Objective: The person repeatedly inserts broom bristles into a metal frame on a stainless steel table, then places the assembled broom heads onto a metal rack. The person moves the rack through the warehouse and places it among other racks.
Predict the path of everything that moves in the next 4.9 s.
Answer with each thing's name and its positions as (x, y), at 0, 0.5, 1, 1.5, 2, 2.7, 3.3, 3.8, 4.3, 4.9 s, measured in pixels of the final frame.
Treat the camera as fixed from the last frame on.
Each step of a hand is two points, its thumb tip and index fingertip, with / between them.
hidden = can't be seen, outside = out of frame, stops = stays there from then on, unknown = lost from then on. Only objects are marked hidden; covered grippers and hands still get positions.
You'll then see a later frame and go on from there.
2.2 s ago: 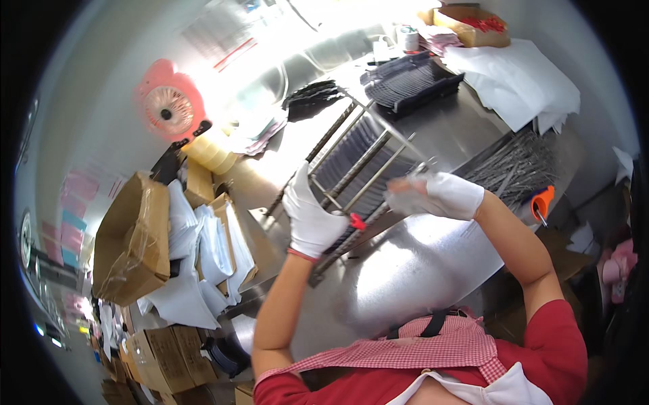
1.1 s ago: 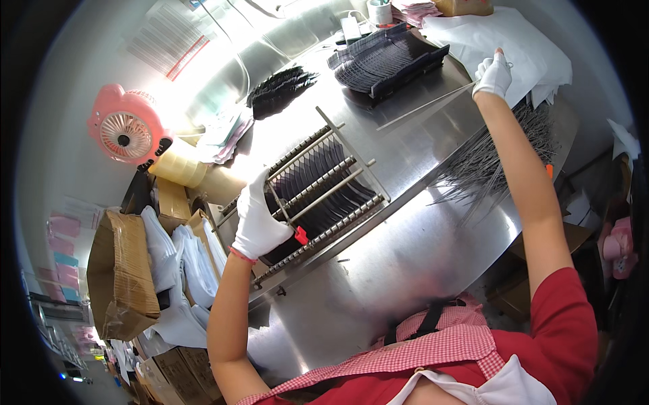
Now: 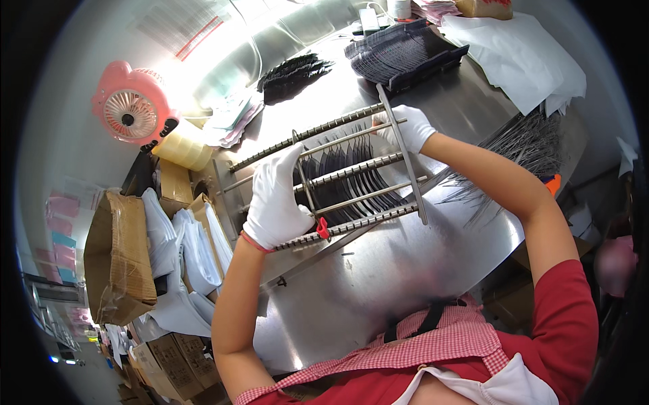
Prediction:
slotted metal frame: (319, 180) (326, 172) (331, 148) (465, 143) (456, 187) hidden hidden hidden hidden hidden
bunch of curved black pieces: (337, 184) (322, 197) (322, 197) (322, 197) (322, 197) (322, 197) (343, 171) (353, 116) (366, 78) hidden
small red clip: (322, 229) (315, 207) (319, 225) (492, 208) hidden hidden hidden hidden hidden hidden
left hand: (297, 200)/(300, 146) (302, 188)/(303, 133) (306, 199)/(257, 114) (472, 191)/(388, 118) (428, 241)/(426, 150) (298, 233)/(277, 191) (372, 223)/(351, 179) (388, 152)/(385, 126) (384, 104)/(377, 83) (399, 108)/(357, 100)
right hand: (371, 132)/(376, 125) (413, 186)/(409, 188) (502, 154)/(500, 151) (493, 212)/(505, 200) (610, 169)/outside unknown

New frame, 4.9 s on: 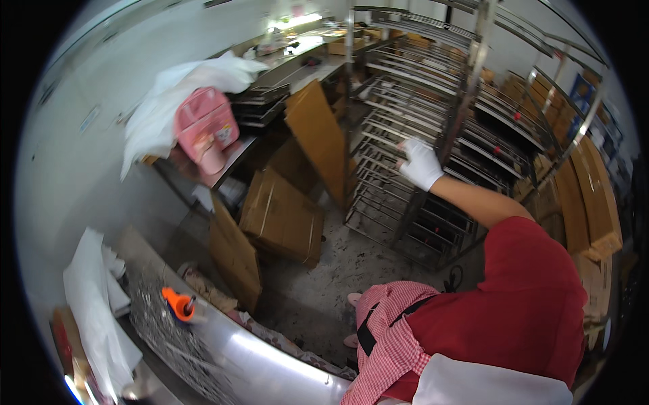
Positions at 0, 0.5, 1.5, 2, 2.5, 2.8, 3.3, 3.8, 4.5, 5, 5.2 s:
slotted metal frame: hidden (502, 117) outside hidden hidden outside outside outside outside outside hidden
bunch of curved black pieces: hidden (500, 122) outside hidden hidden outside outside outside outside stops
left hand: outside (250, 285)/(242, 272) outside unknown
right hand: (400, 161)/(401, 149) (515, 122)/(517, 112) unknown

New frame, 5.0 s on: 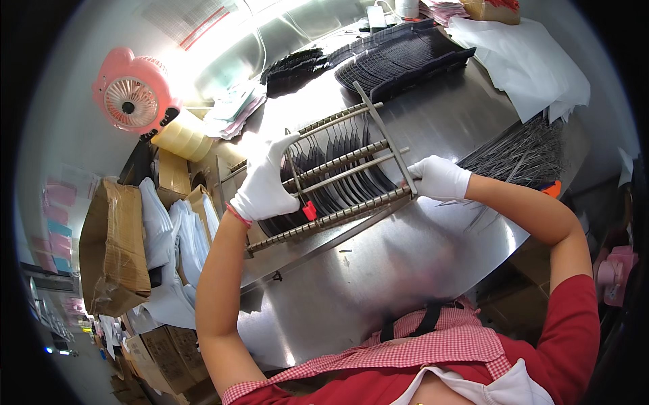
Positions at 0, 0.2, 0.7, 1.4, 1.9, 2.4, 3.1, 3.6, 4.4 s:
slotted metal frame: (316, 174) (323, 155) (378, 151) (428, 176) hidden hidden hidden hidden hidden
bunch of curved black pieces: (330, 177) (330, 177) (330, 177) (330, 177) (330, 177) (330, 177) (346, 156) (337, 92) hidden
small red clip: (309, 211) (293, 194) (385, 227) hidden hidden hidden hidden hidden hidden
left hand: (291, 194)/(294, 138) (277, 172)/(273, 109) (366, 216)/(288, 143) (418, 219)/(371, 132) (255, 189)/(225, 139) (318, 246)/(296, 192) (392, 196)/(374, 157) (353, 118)/(350, 97) (500, 264)/(511, 251)
right hand: (410, 187)/(409, 187) (418, 168)/(414, 171) (515, 135)/(522, 116) (558, 79)/(538, 21) unknown

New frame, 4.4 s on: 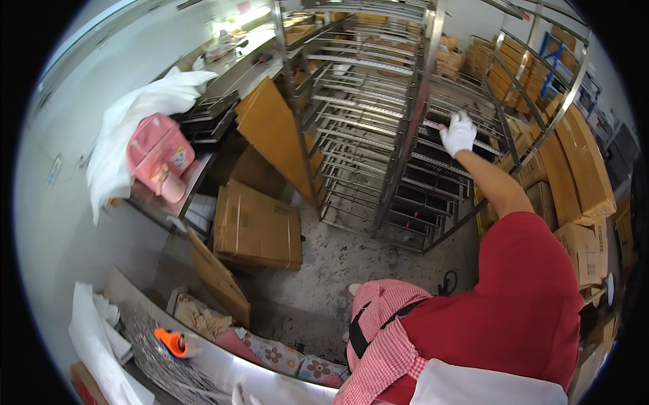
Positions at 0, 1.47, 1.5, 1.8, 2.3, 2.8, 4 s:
slotted metal frame: (458, 137) hidden hidden hidden outside outside hidden

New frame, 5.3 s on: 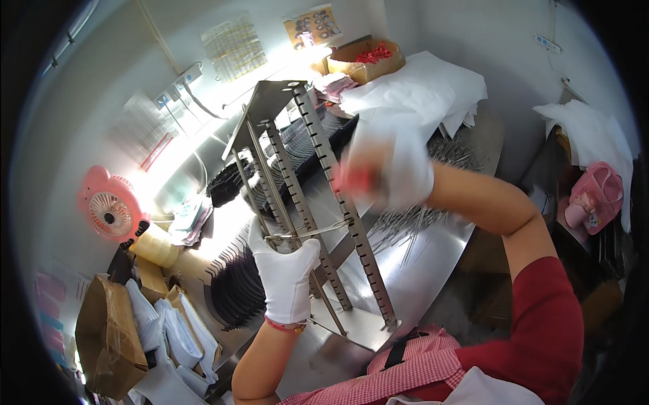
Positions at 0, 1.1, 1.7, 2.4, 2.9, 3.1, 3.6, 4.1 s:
slotted metal frame: (309, 213) (82, 35) hidden hidden hidden hidden hidden hidden
slotted metal frame: hidden hidden hidden hidden hidden hidden outside (515, 289)
bunch of curved black pieces: (241, 283) (241, 283) (251, 267) (251, 208) hidden hidden hidden hidden
bunch of curved black pieces: hidden hidden hidden hidden hidden hidden outside (518, 287)
small red clip: hidden hidden hidden hidden hidden hidden outside (538, 299)
left hand: (314, 239)/(264, 213) (230, 322)/(209, 301) (288, 302)/(266, 269) (277, 220)/(268, 207) (264, 211)/(248, 204) (341, 220)/(314, 207) (468, 278)/(481, 272) (494, 303)/(503, 287)

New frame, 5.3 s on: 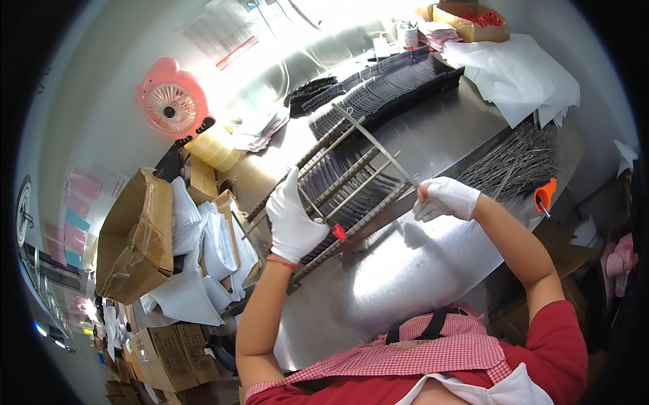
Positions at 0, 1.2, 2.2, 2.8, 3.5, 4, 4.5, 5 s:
slotted metal frame: (324, 192) (298, 203) (289, 202) (303, 172) (411, 146) (413, 169) (268, 74) hidden
bunch of curved black pieces: (340, 187) (307, 195) (298, 196) (309, 199) stops
small red clip: (339, 232) (297, 237) (292, 239) (272, 214) (439, 190) outside hidden hidden
left hand: (315, 215)/(293, 170) (288, 219)/(270, 177) (272, 217)/(275, 175) (263, 195)/(250, 146) (418, 185)/(353, 135) (402, 192)/(392, 149) (248, 182)/(220, 137) (259, 236)/(257, 212)
right hand: (415, 183)/(411, 199) (459, 103)/(454, 117) (348, 156)/(345, 151) (401, 178)/(399, 180) (450, 199)/(463, 186) (531, 57)/(532, 38) outside unknown

